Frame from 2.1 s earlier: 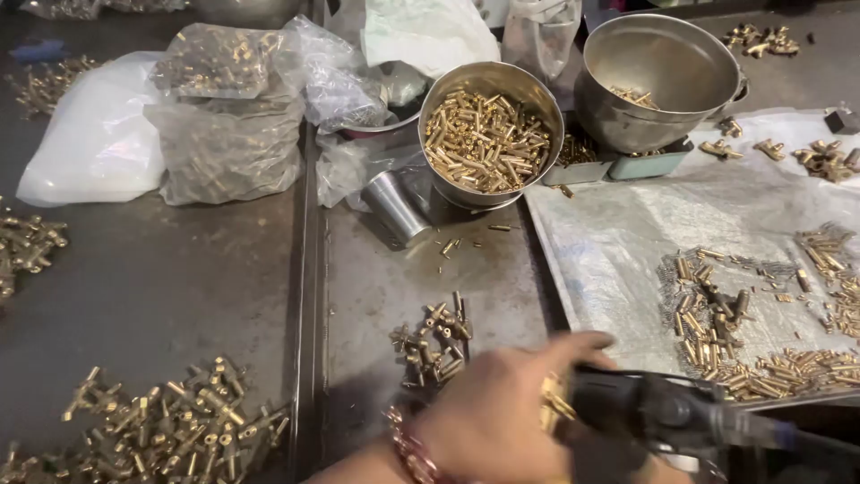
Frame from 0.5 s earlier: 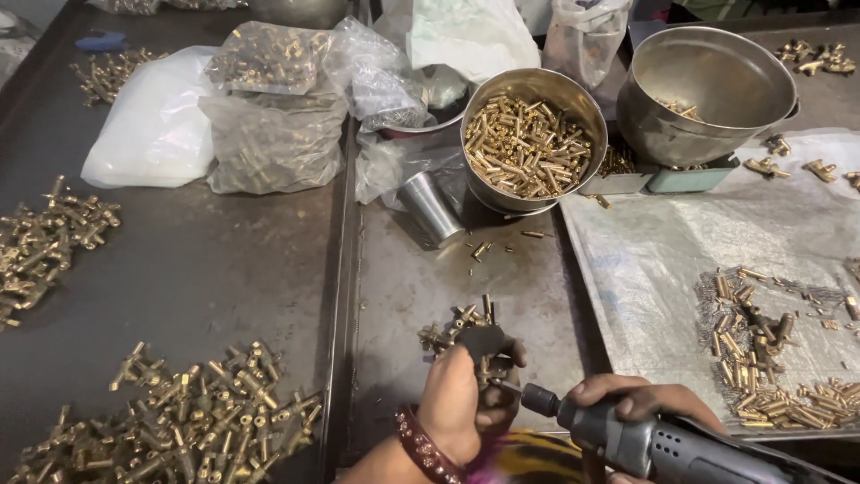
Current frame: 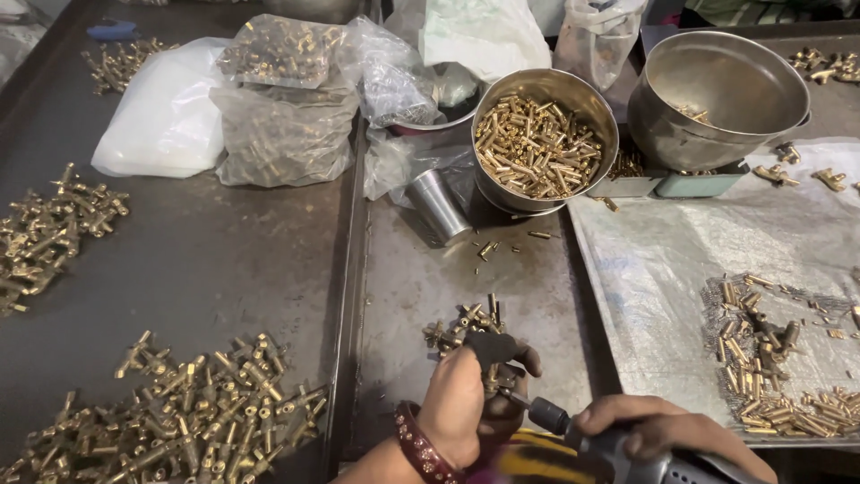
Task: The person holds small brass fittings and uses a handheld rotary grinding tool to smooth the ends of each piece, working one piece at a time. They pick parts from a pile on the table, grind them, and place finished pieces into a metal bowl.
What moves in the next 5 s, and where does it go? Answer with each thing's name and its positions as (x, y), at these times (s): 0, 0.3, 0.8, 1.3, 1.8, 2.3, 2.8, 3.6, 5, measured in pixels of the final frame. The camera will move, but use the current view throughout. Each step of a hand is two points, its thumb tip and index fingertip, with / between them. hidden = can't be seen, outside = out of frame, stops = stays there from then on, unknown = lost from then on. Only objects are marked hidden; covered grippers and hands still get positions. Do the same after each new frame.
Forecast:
gray handheld rotary tool: (645, 463) (633, 462) (615, 466) (634, 461) (648, 461) (689, 410) (682, 413) (690, 432) (595, 472)
brass cross fitting: (493, 382) (496, 386) (498, 391) (492, 379) (496, 387) (492, 384) (484, 380) (485, 377) (498, 401)
left hand: (502, 339)/(528, 371) (509, 343)/(533, 375) (508, 346)/(538, 379) (497, 339)/(536, 374) (504, 342)/(541, 376) (488, 334)/(528, 357) (482, 332)/(519, 355) (483, 330)/(525, 359) (520, 366)/(551, 396)
right hand: (657, 477)/(636, 448) (657, 482)/(635, 459) outside (665, 479)/(640, 454) (698, 463)/(650, 443) (659, 427)/(635, 368) (644, 437)/(623, 374) (636, 457)/(635, 387) outside/(583, 479)

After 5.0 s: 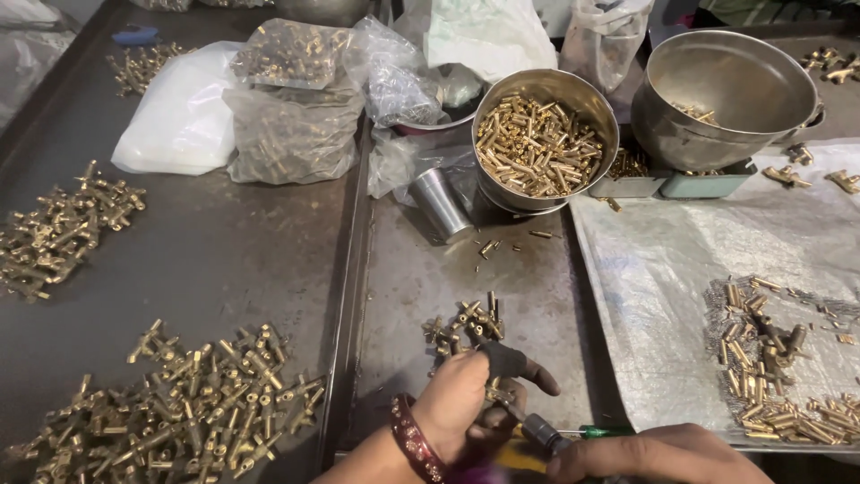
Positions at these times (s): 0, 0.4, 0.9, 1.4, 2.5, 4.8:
gray handheld rotary tool: (591, 468) (651, 451) (671, 407) (660, 394) (628, 388) (628, 388)
brass cross fitting: (494, 394) (485, 371) hidden hidden hidden hidden
left hand: (517, 360)/(547, 390) (493, 331)/(520, 361) (562, 374)/(562, 321) (572, 374)/(572, 341) (400, 356)/(409, 341) (466, 337)/(481, 314)
right hand: outside/(575, 470) (657, 469)/(630, 449) (626, 406)/(604, 395) (608, 416)/(617, 378) (840, 171)/(856, 158) unknown

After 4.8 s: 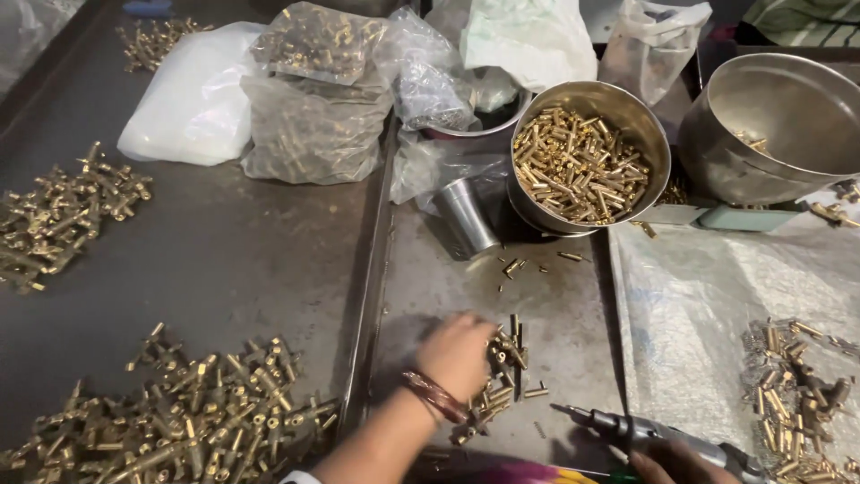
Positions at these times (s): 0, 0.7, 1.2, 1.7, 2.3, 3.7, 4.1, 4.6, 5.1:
brass cross fitting: hidden (524, 387) (532, 401) (545, 416) (521, 408) hidden hidden hidden hidden
brass cross fitting: hidden hidden hidden hidden hidden (478, 332) (545, 397) (544, 400) (440, 367)
left hand: (483, 357)/(499, 334) (497, 383)/(507, 384) (506, 400)/(527, 399) (513, 435)/(534, 388) (505, 437)/(519, 377) (478, 347)/(485, 332) (522, 395)/(537, 396) (537, 426)/(544, 398) (419, 403)/(439, 369)

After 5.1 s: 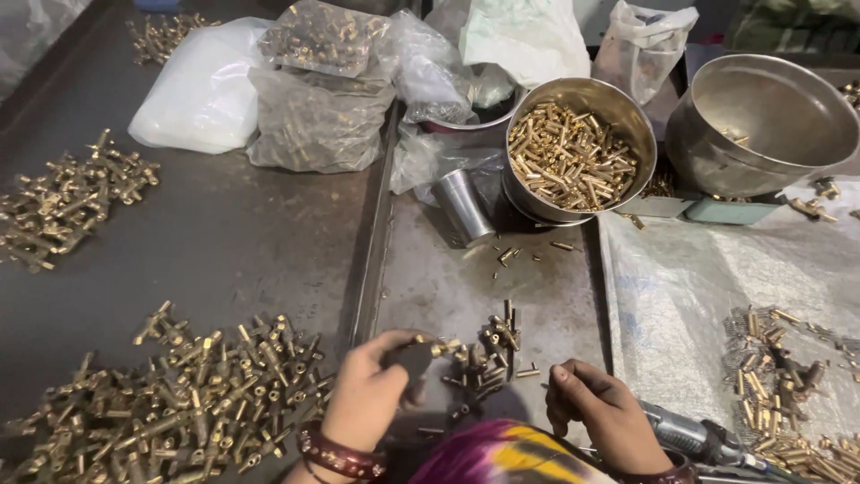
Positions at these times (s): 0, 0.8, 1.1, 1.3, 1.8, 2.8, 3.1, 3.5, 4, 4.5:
brass cross fitting: (438, 346) (518, 396) (526, 401) (524, 390) (520, 397) (386, 334) (330, 302) stops
brass cross fitting: hidden hidden hidden hidden hidden hidden hidden hidden (518, 400) (532, 386)
left hand: (418, 376)/(438, 345) (504, 418)/(517, 362) (486, 412)/(491, 389) (499, 396)/(496, 388) (516, 420)/(525, 379) (386, 369)/(389, 318) (404, 375)/(416, 333) (439, 366)/(453, 345) (498, 387)/(509, 395) (523, 406)/(531, 368)
right hand: (559, 371)/(553, 397) (551, 403)/(543, 430) (542, 416)/(532, 423) (537, 411)/(536, 393) (558, 402)/(550, 405) (568, 364)/(560, 394) (553, 375)/(551, 400) (554, 387)/(551, 406) (540, 396)/(544, 414) (564, 378)/(566, 406)

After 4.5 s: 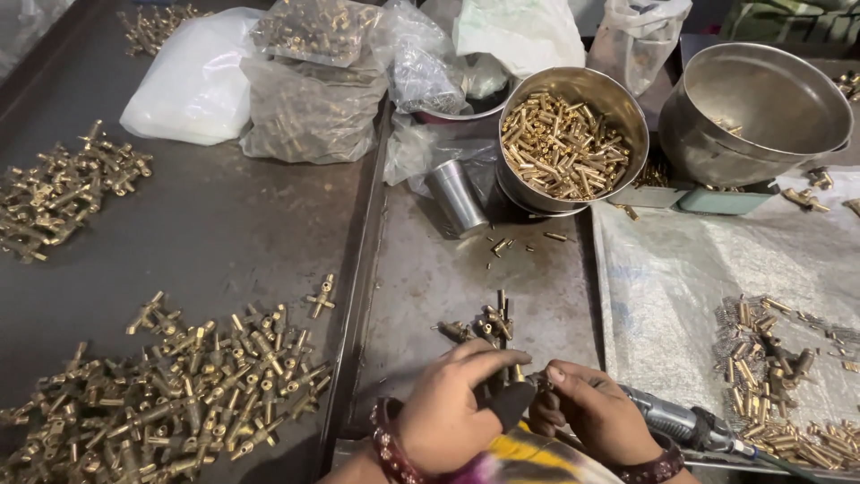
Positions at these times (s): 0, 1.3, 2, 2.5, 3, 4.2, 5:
brass cross fitting: hidden (481, 332) (517, 371) (525, 378) hidden hidden hidden
left hand: (514, 397)/(522, 360) (457, 353)/(475, 329) (503, 391)/(522, 360) (499, 400)/(518, 353) (311, 346)/(304, 306) (504, 368)/(520, 340) (513, 365)/(524, 379)
right hand: (556, 370)/(558, 397) (550, 379)/(543, 390) (553, 376)/(535, 382) (556, 368)/(548, 392) (565, 356)/(554, 364) (547, 361)/(535, 379) (551, 365)/(549, 380)

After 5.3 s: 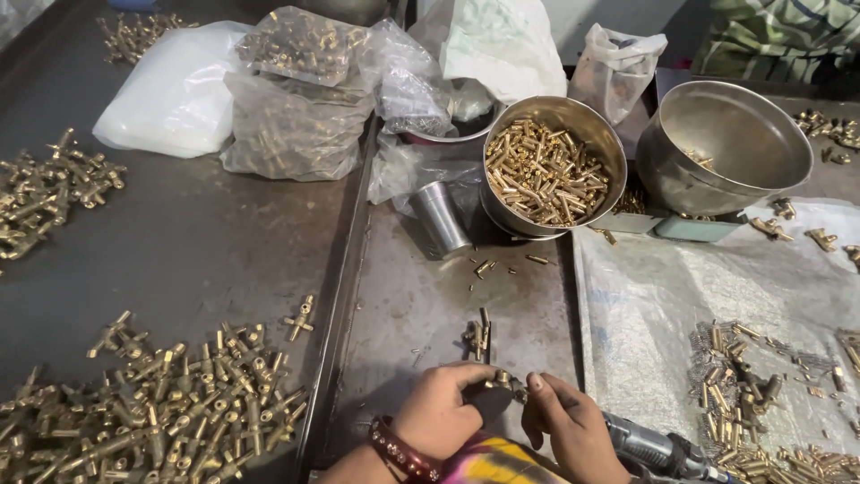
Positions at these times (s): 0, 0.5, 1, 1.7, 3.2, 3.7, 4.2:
gray handheld rotary tool: (642, 445) (642, 445) (642, 445) (642, 445) (642, 445) (642, 445) (723, 459)
brass cross fitting: (509, 386) (513, 382) (519, 386) (515, 384) (546, 365) hidden hidden
left hand: (489, 401)/(504, 381) (499, 397)/(507, 364) (501, 408)/(511, 367) (496, 403)/(512, 357) (563, 387)/(567, 361) (575, 445)/(571, 423) (609, 463)/(611, 455)

